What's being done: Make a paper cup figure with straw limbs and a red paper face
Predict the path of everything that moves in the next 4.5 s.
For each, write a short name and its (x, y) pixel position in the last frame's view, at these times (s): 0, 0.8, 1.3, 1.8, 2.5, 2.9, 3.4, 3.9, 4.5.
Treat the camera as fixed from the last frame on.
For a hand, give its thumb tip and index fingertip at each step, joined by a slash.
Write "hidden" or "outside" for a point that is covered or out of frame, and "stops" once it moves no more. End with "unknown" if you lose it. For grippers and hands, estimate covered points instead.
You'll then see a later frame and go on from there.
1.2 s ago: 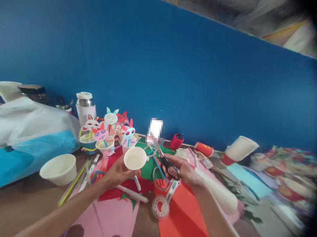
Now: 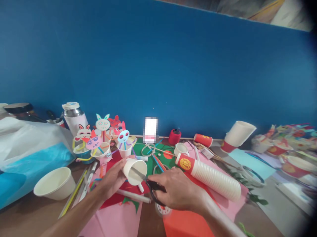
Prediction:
small white paper cup: (135, 171) (134, 172) (134, 171) (134, 168) (134, 164) (132, 162) (132, 161) (133, 163) (137, 162)
black-handled scissors: (149, 182) (148, 185) (150, 183) (149, 181) (146, 180) (147, 180) (144, 178) (149, 177) (147, 177)
right hand: (158, 190)/(155, 191) (157, 196)/(154, 192) (159, 193)/(157, 193) (158, 192)/(153, 188) (156, 189)/(152, 189) (151, 187)/(141, 179) (151, 186)/(140, 176) (148, 182)/(140, 179) (149, 181)/(140, 172)

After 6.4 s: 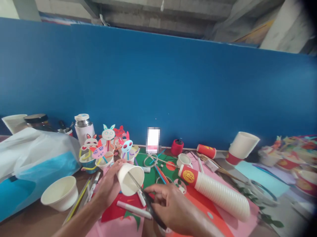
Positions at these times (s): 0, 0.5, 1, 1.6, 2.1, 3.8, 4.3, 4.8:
small white paper cup: (130, 179) (131, 181) (135, 182) (130, 182) (121, 175) hidden (146, 190) (143, 182)
black-handled scissors: (146, 197) (145, 197) (143, 197) (150, 199) (159, 173) (141, 199) (151, 171) (152, 163)
left hand: (124, 162)/(126, 161) (127, 165)/(130, 163) (129, 167)/(133, 164) (126, 166)/(130, 164) (123, 168)/(124, 164) unknown
right hand: (151, 207)/(140, 197) (150, 206)/(140, 198) (150, 206)/(144, 199) (158, 203)/(149, 197) (164, 181)/(155, 168) (151, 202)/(142, 191) (158, 183)/(151, 167) (157, 177)/(153, 162)

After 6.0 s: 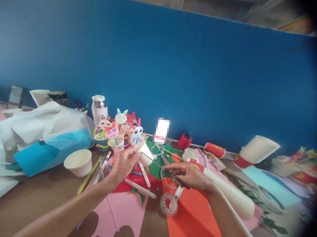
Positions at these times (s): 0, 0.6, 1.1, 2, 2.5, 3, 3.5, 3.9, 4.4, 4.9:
small white paper cup: (145, 155) (143, 152) (138, 147) (138, 149) (136, 147) (139, 150) (139, 150) (139, 147) (140, 151) (144, 155)
black-handled scissors: (167, 172) (166, 172) (163, 174) (162, 172) (159, 170) (161, 175) (160, 176) (155, 180) (161, 173) (165, 173)
left hand: (141, 153)/(142, 157) (140, 153)/(142, 156) (140, 154)/(141, 161) (139, 155)/(140, 161) (137, 154)/(137, 162) (138, 155)/(140, 161) (137, 155)/(141, 158) (137, 154)/(141, 156) (138, 159)/(144, 160) (140, 158)/(145, 157)
right hand: (173, 179)/(162, 169) (169, 180)/(161, 172) (170, 180)/(161, 172) (165, 182)/(159, 174) (167, 179)/(158, 169) (165, 182)/(158, 174) (161, 184)/(155, 177) (160, 187)/(153, 177) (172, 183)/(161, 174) (168, 181)/(162, 177)

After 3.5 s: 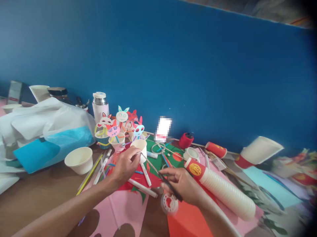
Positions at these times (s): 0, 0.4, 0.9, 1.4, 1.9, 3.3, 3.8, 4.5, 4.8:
small white paper cup: (140, 149) (140, 146) (141, 150) (145, 154) (141, 145) (155, 168) (156, 169) (154, 157) (153, 161)
black-handled scissors: (161, 176) (157, 179) (162, 172) (167, 173) (163, 171) (168, 167) (169, 167) (168, 160) (165, 163)
left hand: (139, 154)/(142, 157) (139, 153)/(142, 155) (140, 158)/(145, 158) (142, 157)/(147, 156) (139, 153)/(145, 151) (142, 164)/(143, 174) (146, 179)/(150, 179) (140, 163)/(149, 167) (140, 167)/(150, 170)
right hand: (163, 183)/(157, 176) (161, 187)/(154, 176) (174, 183)/(163, 173) (170, 181)/(163, 177) (168, 170)/(154, 174) (166, 162)/(165, 169) (167, 162)/(165, 168) (165, 163)/(165, 160) (161, 165)/(162, 162)

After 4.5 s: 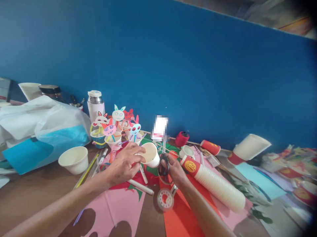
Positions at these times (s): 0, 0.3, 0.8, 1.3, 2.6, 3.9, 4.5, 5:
small white paper cup: (150, 155) (149, 159) (142, 153) (139, 153) (138, 154) (135, 147) (135, 146) (137, 145)
black-handled scissors: (164, 158) (161, 161) (164, 159) (171, 173) (162, 174) (155, 177) stops
left hand: (137, 161)/(145, 165) (137, 165)/(146, 168) (141, 158)/(141, 163) (138, 154)/(137, 162) (136, 154)/(134, 162) (132, 152)/(132, 159) (132, 152)/(134, 157) (134, 150)/(137, 154)
right hand: (161, 161)/(161, 158) (157, 163)/(159, 160) (158, 161)/(160, 157) (178, 183)/(168, 178) (164, 182)/(158, 176) (154, 182)/(150, 178) stops

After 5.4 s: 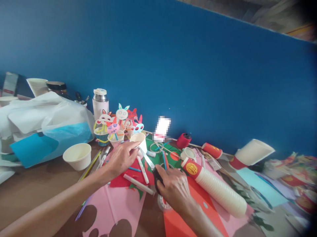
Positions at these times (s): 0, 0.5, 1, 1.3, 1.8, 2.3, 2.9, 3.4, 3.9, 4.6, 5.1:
small white paper cup: (140, 144) (142, 142) (145, 141) (147, 141) (146, 142) (153, 159) (145, 157) (139, 144) (141, 146) (149, 161) (144, 168)
black-handled scissors: (155, 170) (157, 171) (157, 175) (161, 181) (172, 157) (178, 154) (177, 158) (164, 170) (151, 167) hidden hidden
left hand: (136, 149)/(141, 146) (138, 150)/(144, 147) (139, 150)/(144, 146) (139, 153)/(144, 147) (141, 143)/(142, 142) (149, 160)/(146, 162) (144, 155)/(145, 156) (135, 145)/(135, 144) (137, 146)/(137, 145) (149, 164)/(151, 159) (145, 184)/(148, 152)
right hand: (163, 178)/(156, 168) (158, 175)/(150, 175) (163, 177)/(151, 178) (169, 181)/(154, 186) (173, 168)/(165, 157) (180, 157)/(179, 152) (184, 162)/(179, 160) (171, 176)/(168, 174) (154, 172)/(154, 171) (146, 174)/(152, 154) (146, 178)/(149, 158)

